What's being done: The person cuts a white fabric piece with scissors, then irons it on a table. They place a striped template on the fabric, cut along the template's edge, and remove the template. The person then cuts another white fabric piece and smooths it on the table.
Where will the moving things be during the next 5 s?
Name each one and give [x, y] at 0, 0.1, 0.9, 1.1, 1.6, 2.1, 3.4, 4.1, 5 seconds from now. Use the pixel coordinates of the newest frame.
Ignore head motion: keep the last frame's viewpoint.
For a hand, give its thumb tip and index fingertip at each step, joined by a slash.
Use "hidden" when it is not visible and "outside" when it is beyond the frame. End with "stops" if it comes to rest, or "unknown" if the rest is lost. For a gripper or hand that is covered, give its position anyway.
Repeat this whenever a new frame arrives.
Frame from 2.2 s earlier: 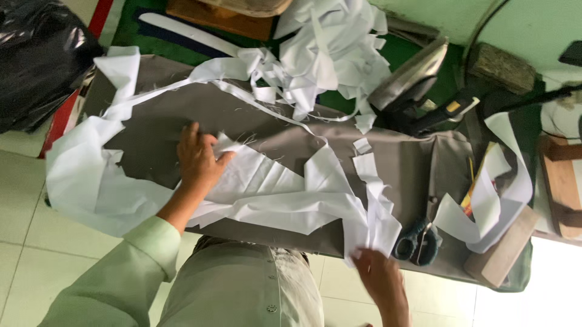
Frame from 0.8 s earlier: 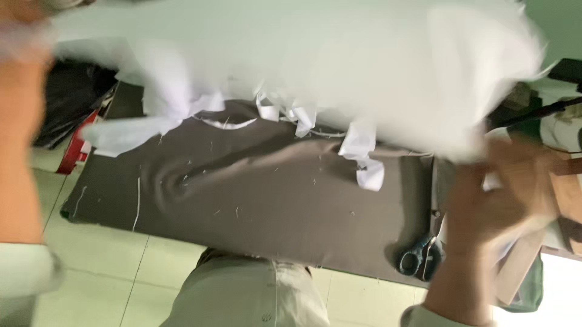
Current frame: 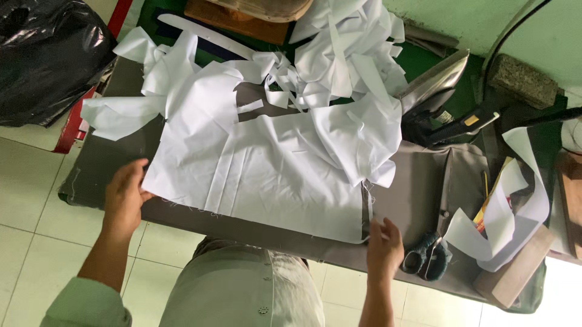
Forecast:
large white fabric piece: [277, 163] [277, 163] [277, 163] [277, 163] [277, 163] [274, 157] [322, 121] [304, 160] [290, 173]
teal-handled tailor scissors: [440, 227] [440, 227] [422, 259] [371, 307] [336, 314] [405, 255] [432, 222] stops
thin white fabric strip: [370, 211] [370, 211] [370, 211] [370, 211] [371, 231] [413, 165] stops
left hand: [140, 169]/[148, 165] [159, 169]/[149, 157] [341, 261]/[354, 244] [347, 260]/[361, 241] [373, 215]/[387, 223] [372, 174]/[389, 164] [206, 97]/[200, 101] [215, 137]/[203, 112] [187, 165]/[179, 166]
right hand: [374, 225]/[385, 223] [365, 217]/[384, 216] [394, 281]/[401, 292] outside outside [377, 272]/[390, 287] [434, 206]/[471, 190] [376, 231]/[383, 233] [368, 238]/[389, 234]

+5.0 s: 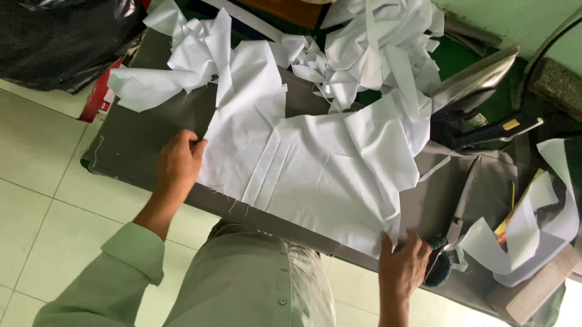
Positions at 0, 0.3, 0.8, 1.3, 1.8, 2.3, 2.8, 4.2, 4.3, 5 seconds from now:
steam iron with black handle: [477, 102] [477, 102] [477, 102] [491, 74] [374, 211] [289, 180] [201, 152] [277, 185] [253, 179] [277, 184]
left hand: [207, 146]/[199, 146] [285, 182]/[293, 168] [276, 177]/[285, 154] [260, 168]/[248, 136] [257, 168]/[242, 138] [211, 164]/[195, 136] [134, 148]/[117, 128] [217, 164]/[207, 136] [185, 164]/[169, 139] [227, 168]/[219, 137]
right hand: [383, 237]/[406, 235] [321, 194]/[328, 179] [380, 188]/[397, 176] [502, 81]/[510, 82] [370, 193]/[380, 204] [269, 172]/[295, 176] [169, 151]/[189, 151] [253, 192]/[267, 187] [228, 189]/[242, 186] [261, 182]/[275, 180]

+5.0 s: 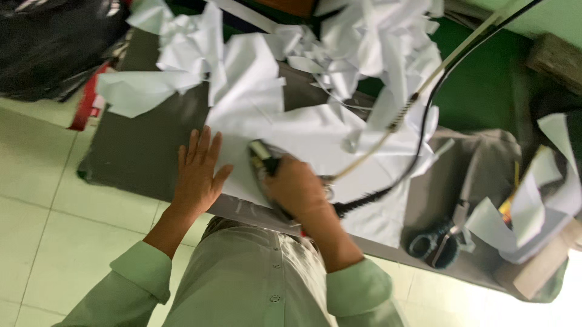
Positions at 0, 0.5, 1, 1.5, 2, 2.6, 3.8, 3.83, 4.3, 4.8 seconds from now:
steam iron with black handle: [282, 182] [411, 197] [389, 228] [305, 167] [217, 145] [313, 199] [520, 47] [521, 45] [511, 47] [486, 68]
navy-edged white collar template: [241, 14] [241, 14] [241, 14] [241, 14] [241, 14] [241, 14] [241, 14] [241, 14] [231, 12] outside
left hand: [229, 169]/[217, 137] [318, 222]/[322, 189] [241, 176]/[226, 144] [228, 153]/[220, 123] [149, 152]/[134, 130] [223, 153]/[206, 128] [250, 27]/[256, 8] [250, 32]/[255, 7] [253, 34]/[254, 22] outside
right hand: [266, 181]/[279, 177] [394, 190]/[404, 188] [366, 243]/[373, 233] [284, 176]/[294, 170] [197, 148]/[214, 155] [286, 211]/[297, 205] [504, 106]/[502, 86] [505, 102]/[503, 85] [496, 104]/[499, 89] [418, 197]/[439, 185]

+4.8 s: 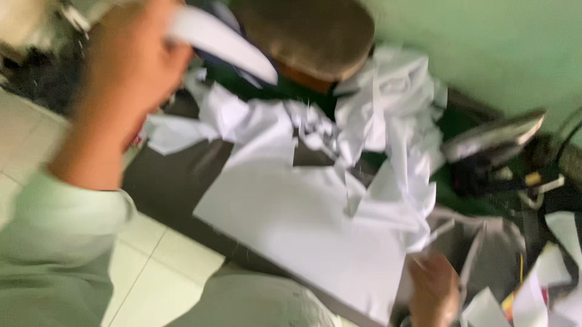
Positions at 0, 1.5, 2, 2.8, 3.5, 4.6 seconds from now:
navy-edged white collar template: [205, 35] [284, 274] [294, 266] [292, 257] [290, 252] [289, 261]
navy-edged white collar template: [223, 56] [384, 168] [384, 168] [384, 168] [384, 168] [385, 172]
left hand: [185, 59]/[180, 48] [273, 284]/[290, 254] [231, 239]/[224, 231] [234, 234]/[238, 234] [213, 214]/[202, 209] [280, 214]/[278, 210]
right hand: [414, 271]/[437, 262] [312, 251]/[346, 222] [349, 302]/[355, 309] [371, 301]/[374, 311] [380, 305]/[381, 310] [364, 225]/[391, 235]

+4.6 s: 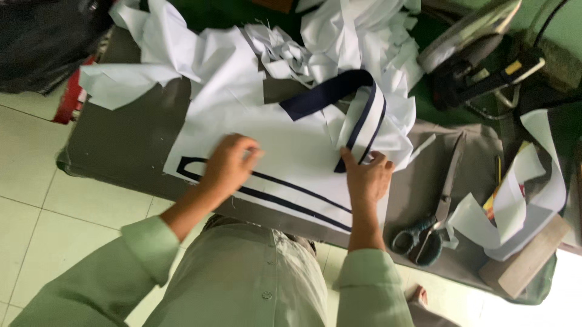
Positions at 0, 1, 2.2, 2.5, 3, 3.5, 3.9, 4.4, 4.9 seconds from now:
navy-edged white collar template: [268, 189] [268, 189] [268, 189] [268, 189] [268, 189] [274, 192] [279, 193] [280, 192] [279, 188]
navy-edged white collar template: [364, 93] [294, 173] [297, 159] [292, 160] stops
left hand: [258, 155]/[255, 151] [216, 128]/[213, 121] [197, 135]/[198, 122] [204, 143]/[204, 134] [221, 164]/[216, 141] [184, 165]/[178, 156] [183, 160]/[177, 158] [185, 163]/[178, 161] [186, 159]/[179, 155]
right hand: [348, 153]/[376, 160] [361, 205]/[363, 206] [378, 199]/[381, 203] [381, 206]/[382, 206] [381, 207]/[386, 208] [374, 232]/[382, 223] [374, 229]/[378, 231] [374, 227]/[378, 232] [395, 228]/[395, 234]

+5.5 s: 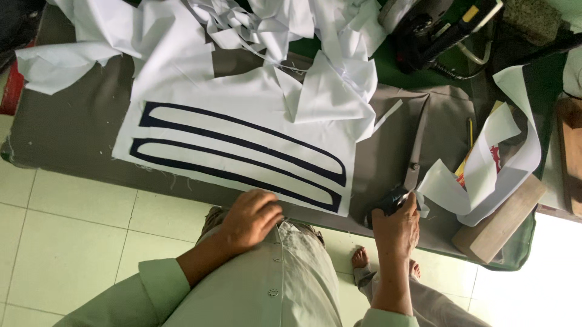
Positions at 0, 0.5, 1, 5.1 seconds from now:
teal-handled tailor scissors: [410, 177] [388, 256] [333, 288] [330, 172]
left hand: [281, 222]/[281, 216] [320, 248]/[334, 208] [321, 247]/[333, 204] [277, 192]/[214, 182]
right hand: [381, 218]/[414, 199] [377, 275]/[380, 322] outside/[318, 314] [363, 177]/[361, 196]

